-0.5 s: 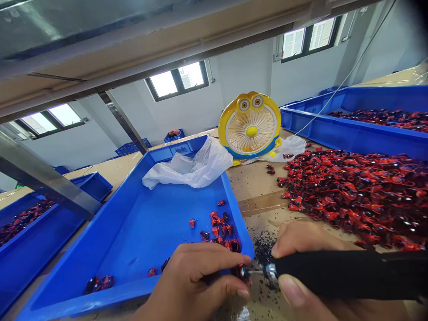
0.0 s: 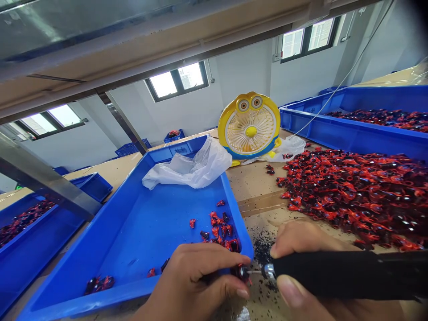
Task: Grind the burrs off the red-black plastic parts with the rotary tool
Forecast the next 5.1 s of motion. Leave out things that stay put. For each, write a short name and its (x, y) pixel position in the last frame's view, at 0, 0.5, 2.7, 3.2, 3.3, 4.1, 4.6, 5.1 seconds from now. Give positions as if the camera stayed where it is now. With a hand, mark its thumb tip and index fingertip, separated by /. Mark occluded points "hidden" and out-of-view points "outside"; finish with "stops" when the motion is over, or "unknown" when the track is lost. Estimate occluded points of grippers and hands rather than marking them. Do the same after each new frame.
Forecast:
black rotary tool with flexible shaft: hidden hidden (386, 269) (370, 249) (365, 251) (363, 274) (362, 293) (346, 283)
red-black plastic part: (193, 223) (193, 223) (193, 223) (193, 226) (195, 224) (212, 246) (235, 274) (236, 270)
left hand: (255, 286)/(260, 271) (258, 286)/(262, 275) (229, 176)/(231, 165) (199, 220)/(197, 212) (201, 220)/(200, 212) (233, 248)/(244, 229) (242, 273)/(245, 264) (249, 276)/(252, 265)

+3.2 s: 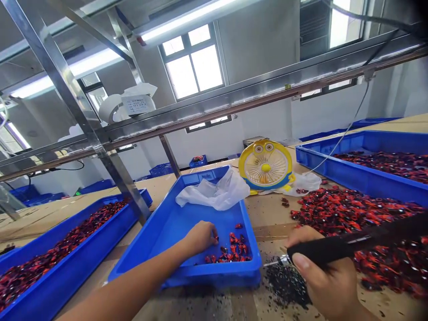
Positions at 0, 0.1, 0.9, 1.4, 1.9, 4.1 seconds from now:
black rotary tool with flexible shaft: (324, 251) (321, 251) (311, 257) (305, 261) (296, 254) hidden
red-black plastic part: (217, 239) (219, 237) (233, 248) (247, 261) (248, 259) (249, 263)
left hand: (220, 237)/(219, 230) (223, 236)/(222, 230) (247, 248)/(255, 239) (253, 271)/(255, 264) (257, 272)/(260, 265) (261, 277)/(259, 270)

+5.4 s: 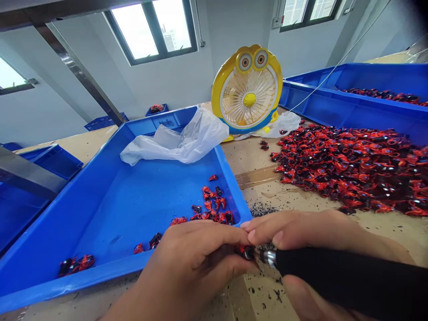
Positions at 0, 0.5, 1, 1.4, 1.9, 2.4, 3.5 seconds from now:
black rotary tool with flexible shaft: (344, 278) (351, 279) (354, 280) (360, 275) hidden hidden (376, 238)
left hand: (257, 255)/(257, 247) (256, 254)/(257, 244) (252, 255)/(256, 243) (255, 256)/(255, 246) (266, 265)/(255, 256) (242, 259)/(250, 256) (234, 248)/(249, 255)
right hand: (261, 290)/(269, 245) (268, 277)/(277, 249) (264, 269)/(278, 244) (240, 291)/(256, 223) (331, 272)/(301, 227) (344, 250)/(314, 215) (279, 243)/(310, 221)

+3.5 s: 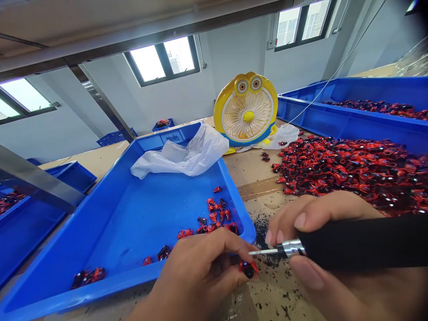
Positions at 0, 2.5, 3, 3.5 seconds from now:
black rotary tool with flexible shaft: (354, 243) hidden (318, 217) outside

